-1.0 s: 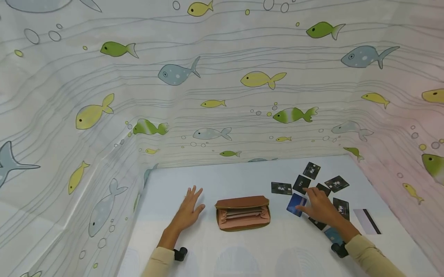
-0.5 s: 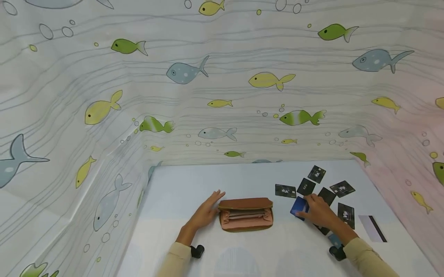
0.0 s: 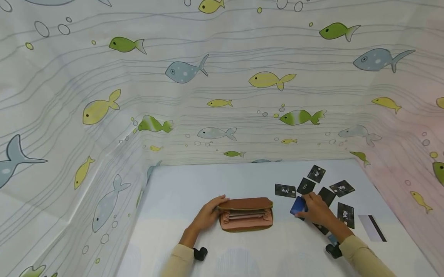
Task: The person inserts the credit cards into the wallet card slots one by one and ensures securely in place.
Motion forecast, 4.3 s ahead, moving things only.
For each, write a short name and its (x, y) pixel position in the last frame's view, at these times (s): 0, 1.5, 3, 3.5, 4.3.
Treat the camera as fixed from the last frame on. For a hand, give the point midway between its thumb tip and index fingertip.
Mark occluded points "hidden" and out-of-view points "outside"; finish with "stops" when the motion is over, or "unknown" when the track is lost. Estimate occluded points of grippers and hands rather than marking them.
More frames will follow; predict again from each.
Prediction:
brown zip wallet: (246, 215) (248, 215) (249, 200) (249, 198) (249, 194)
dark blue credit card: (299, 207) (302, 211) (301, 212) (302, 209) (284, 187)
left hand: (221, 207) (221, 207) (225, 204) (225, 201) (225, 198)
right hand: (296, 208) (299, 206) (304, 207) (307, 206) (292, 189)

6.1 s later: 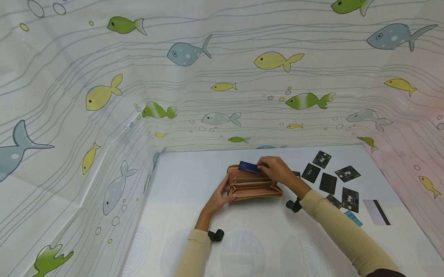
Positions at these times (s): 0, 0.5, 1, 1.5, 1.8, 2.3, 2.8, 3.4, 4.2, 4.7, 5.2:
dark blue credit card: (250, 168) (243, 168) (241, 169) (241, 170) (241, 170) (241, 170) (241, 171) stops
right hand: (253, 168) (246, 167) (244, 169) (243, 169) (243, 169) (242, 169) (241, 167) (241, 168) (239, 171) (239, 173) (241, 174)

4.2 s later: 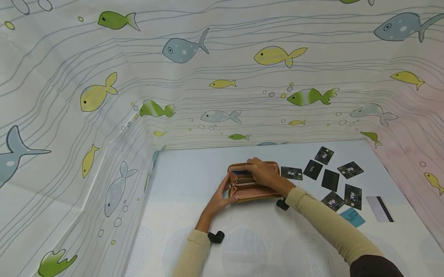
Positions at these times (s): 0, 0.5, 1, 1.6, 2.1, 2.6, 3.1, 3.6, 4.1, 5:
right hand: (240, 170) (240, 171) (242, 173) (241, 174) (241, 172) (256, 167) (277, 163) (289, 163) (292, 166) (292, 172)

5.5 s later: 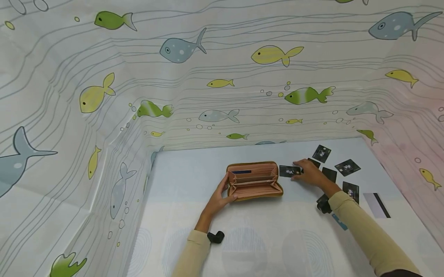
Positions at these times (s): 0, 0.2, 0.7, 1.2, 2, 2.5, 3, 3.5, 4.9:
black VIP card: (290, 172) (290, 172) (290, 172) (290, 172) (290, 171) (294, 171) (293, 165) (281, 160) (262, 165)
right hand: (289, 172) (289, 172) (290, 174) (290, 173) (288, 172) (291, 169) (293, 163) (282, 158) (262, 163)

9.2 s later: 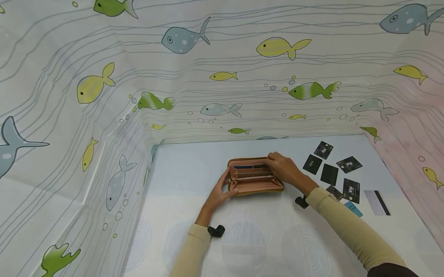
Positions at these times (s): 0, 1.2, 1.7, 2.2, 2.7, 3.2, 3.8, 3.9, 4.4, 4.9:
right hand: (262, 164) (261, 164) (261, 165) (263, 166) (291, 159) (323, 176) (326, 194) (326, 197) (324, 199) (327, 200)

